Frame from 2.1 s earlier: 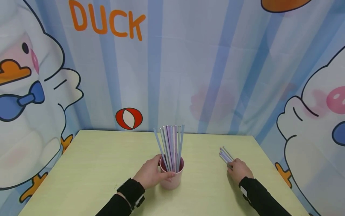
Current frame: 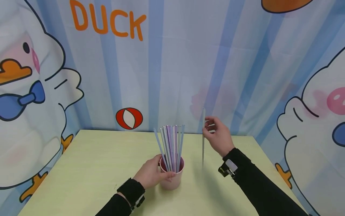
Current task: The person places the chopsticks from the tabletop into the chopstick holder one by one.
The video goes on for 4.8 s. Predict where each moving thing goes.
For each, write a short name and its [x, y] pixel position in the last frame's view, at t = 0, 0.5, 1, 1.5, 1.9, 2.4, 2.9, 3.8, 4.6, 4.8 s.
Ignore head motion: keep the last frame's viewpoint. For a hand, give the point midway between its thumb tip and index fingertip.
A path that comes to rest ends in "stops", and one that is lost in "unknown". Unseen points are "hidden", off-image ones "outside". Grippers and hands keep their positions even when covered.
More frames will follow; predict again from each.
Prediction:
pale green straw-like chopstick: [203, 138] [193, 131] [186, 137] [184, 145] [182, 150] stops
purple straw-like chopstick: hidden hidden hidden [239, 174] [239, 174] [239, 174] [235, 171] [230, 165] [228, 165] [227, 167]
right hand: [201, 123] [194, 115] [187, 122] [185, 130] [183, 135] [185, 138] [202, 145] [223, 161] [221, 162] [220, 163]

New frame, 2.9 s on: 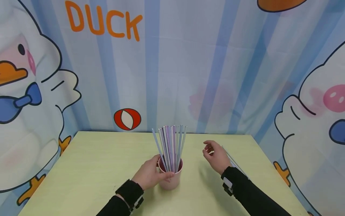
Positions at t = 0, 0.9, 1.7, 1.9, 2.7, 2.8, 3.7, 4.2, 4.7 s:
purple straw-like chopstick: [234, 170] [229, 164] [226, 165] [225, 166] [225, 169] [222, 166] [194, 136] [188, 137] [184, 146]
right hand: [201, 144] [222, 160] [220, 162] [219, 162] [213, 149] [211, 146] [194, 120] [190, 121] [186, 131]

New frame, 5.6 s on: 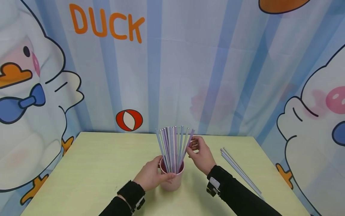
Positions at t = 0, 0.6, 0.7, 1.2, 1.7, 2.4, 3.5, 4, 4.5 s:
light blue straw-like chopstick: [240, 175] [240, 175] [240, 175] [240, 175] [229, 164] [225, 167] [224, 165] [209, 149] [198, 137]
right hand: [187, 141] [208, 146] [212, 148] [224, 159] [225, 162] [219, 164] [214, 145] [208, 129] [202, 121]

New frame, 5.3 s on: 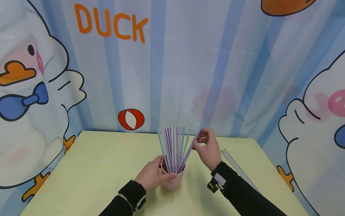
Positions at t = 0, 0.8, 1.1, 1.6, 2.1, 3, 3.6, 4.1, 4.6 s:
light blue straw-like chopstick: [190, 150] [187, 156] stops
pale blue-gray straw-like chopstick: [241, 174] [241, 174] [241, 174] [241, 174] [241, 174] [231, 164] [225, 169] [225, 167] [226, 164]
right hand: [194, 135] [189, 145] [190, 145] [203, 149] [221, 157] [226, 163] [220, 163] [216, 158] [215, 144]

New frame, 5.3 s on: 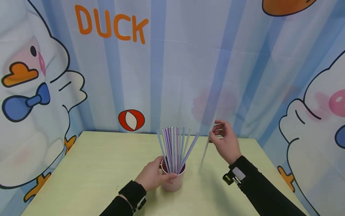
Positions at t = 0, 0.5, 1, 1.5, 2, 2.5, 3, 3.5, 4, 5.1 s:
pale blue-gray straw-like chopstick: [209, 142] [201, 136] [194, 145] [189, 153] [188, 157] stops
purple straw-like chopstick: [242, 173] [242, 173] [242, 173] [242, 173] [242, 173] [242, 173] [242, 173] [242, 173] [229, 159] [230, 166]
right hand: [209, 126] [205, 124] [199, 132] [193, 142] [190, 147] [195, 149] [210, 152] [222, 158] [223, 162] [223, 162]

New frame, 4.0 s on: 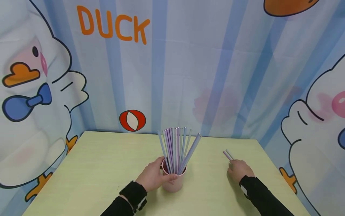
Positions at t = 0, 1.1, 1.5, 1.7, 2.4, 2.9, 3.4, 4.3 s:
purple straw-like chopstick: [231, 160] [231, 168] [230, 167] [233, 167] [217, 154] [206, 143] [201, 139] [193, 152]
right hand: [224, 163] [224, 163] [224, 160] [223, 155] [214, 135] [209, 126] [204, 126] [197, 138]

